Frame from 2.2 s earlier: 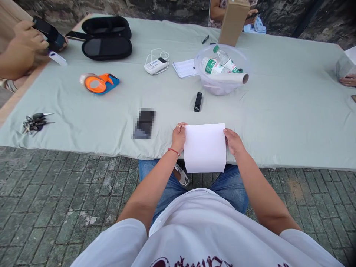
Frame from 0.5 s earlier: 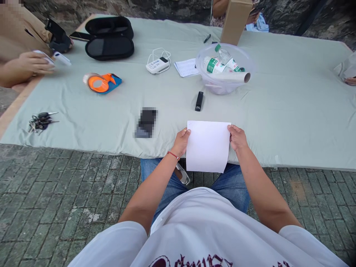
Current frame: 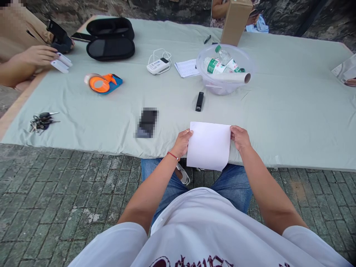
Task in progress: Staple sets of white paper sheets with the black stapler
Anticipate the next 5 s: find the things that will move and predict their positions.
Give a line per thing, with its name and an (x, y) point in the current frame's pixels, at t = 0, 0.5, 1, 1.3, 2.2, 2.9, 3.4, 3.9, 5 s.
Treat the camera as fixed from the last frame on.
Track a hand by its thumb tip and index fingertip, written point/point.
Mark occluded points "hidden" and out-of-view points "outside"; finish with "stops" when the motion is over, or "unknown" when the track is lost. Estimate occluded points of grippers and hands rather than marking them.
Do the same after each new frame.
stack of white paper sheets: (209, 145) (211, 148) (210, 148) (213, 147) (210, 146) (209, 148) (210, 142) (206, 137) (203, 136)
left hand: (195, 131)/(196, 132) (201, 133)/(200, 137) (202, 135)/(199, 141) (199, 148)/(196, 155) (189, 159)/(191, 159) (184, 162)/(184, 167) (200, 125)/(199, 130) (195, 119)/(192, 122) (195, 121)/(190, 120)
right hand: (231, 126)/(229, 127) (203, 126)/(197, 122) (203, 124)/(201, 129) (210, 116)/(209, 121) (201, 112)/(202, 118) (196, 117)/(199, 122) (201, 111)/(202, 116) (206, 109)/(205, 111) (187, 93)/(186, 90)

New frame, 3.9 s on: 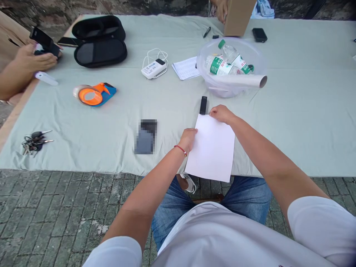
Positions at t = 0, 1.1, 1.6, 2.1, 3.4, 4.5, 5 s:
stack of white paper sheets: (212, 148) (209, 147) (210, 148) (207, 167) (216, 160) (218, 166) (222, 166)
left hand: (200, 128)/(197, 131) (200, 130)/(194, 130) (200, 132)/(194, 133) (193, 153)/(190, 158) (199, 170)/(197, 170) (197, 172)/(197, 176) (201, 174)/(191, 172)
right hand: (211, 115)/(210, 117) (188, 98)/(187, 95) (189, 88)/(190, 89) (248, 174)/(246, 180) (237, 182)/(231, 179) (242, 182)/(238, 181) (251, 180)/(247, 178)

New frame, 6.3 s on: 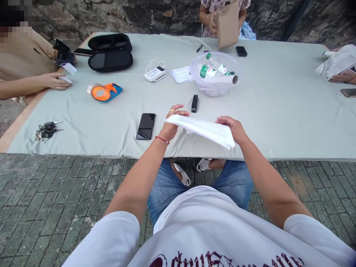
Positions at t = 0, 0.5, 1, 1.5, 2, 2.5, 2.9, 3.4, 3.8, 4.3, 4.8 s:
stack of white paper sheets: (201, 130) (209, 110) (206, 153) (211, 140) (212, 142) (210, 144) (209, 145) (209, 144) (209, 144) stops
left hand: (189, 117)/(186, 107) (192, 116)/(192, 115) (197, 147)/(199, 148) (196, 131)/(198, 129) (200, 130)/(199, 128) (199, 128)/(199, 130) (198, 127)/(198, 131) (196, 128)/(196, 133) (195, 129)/(195, 133) (193, 128)/(194, 130) (189, 128)/(191, 132)

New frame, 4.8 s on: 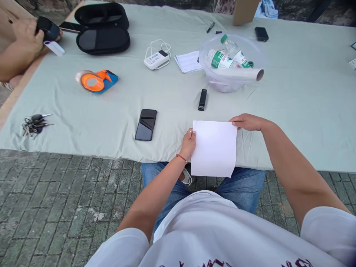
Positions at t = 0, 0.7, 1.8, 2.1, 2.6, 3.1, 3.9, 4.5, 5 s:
stack of white paper sheets: (214, 148) (214, 146) (211, 154) (208, 154) (209, 151) (215, 156) stops
left hand: (196, 130)/(197, 134) (196, 127)/(197, 129) (199, 151)/(200, 150) (197, 155)/(199, 154) (197, 153)/(200, 153) (200, 156)/(203, 158) (199, 158)/(203, 157) (195, 165)/(198, 164) (194, 165)/(195, 167)
right hand: (231, 125)/(227, 126) (242, 121)/(225, 126) (230, 128)/(228, 124) (229, 128)/(227, 122) (224, 126)/(219, 124) (214, 125)/(211, 127) (214, 125)/(212, 129) (212, 122)/(212, 125) (214, 124)/(213, 125)

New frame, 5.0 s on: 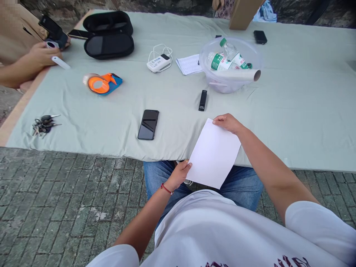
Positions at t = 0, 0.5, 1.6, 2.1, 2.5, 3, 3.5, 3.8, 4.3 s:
stack of white paper sheets: (215, 154) (216, 154) (206, 150) (208, 155) (209, 162) (210, 163) (213, 152) (215, 142) (214, 137)
left hand: (195, 163)/(196, 166) (195, 167)/(194, 170) (191, 165)/(192, 164) (184, 157)/(192, 157) (197, 164)/(199, 164) (199, 165)/(201, 166) (200, 151)/(200, 150) (200, 143)/(201, 143) (199, 137)/(199, 137)
right hand: (213, 123)/(213, 124) (212, 123)/(212, 126) (224, 141)/(219, 144) (224, 150)/(220, 151) (227, 157)/(222, 158) (226, 166)/(221, 166) unknown

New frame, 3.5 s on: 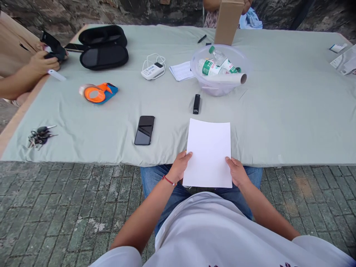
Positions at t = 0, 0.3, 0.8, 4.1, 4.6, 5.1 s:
stack of white paper sheets: (209, 153) (210, 143) (209, 138) (210, 143) (210, 144) (209, 146)
left hand: (195, 152)/(196, 152) (195, 145)/(196, 146) (194, 139)/(195, 139) (198, 122)/(198, 121) (200, 124)/(201, 122) (198, 120)/(199, 124)

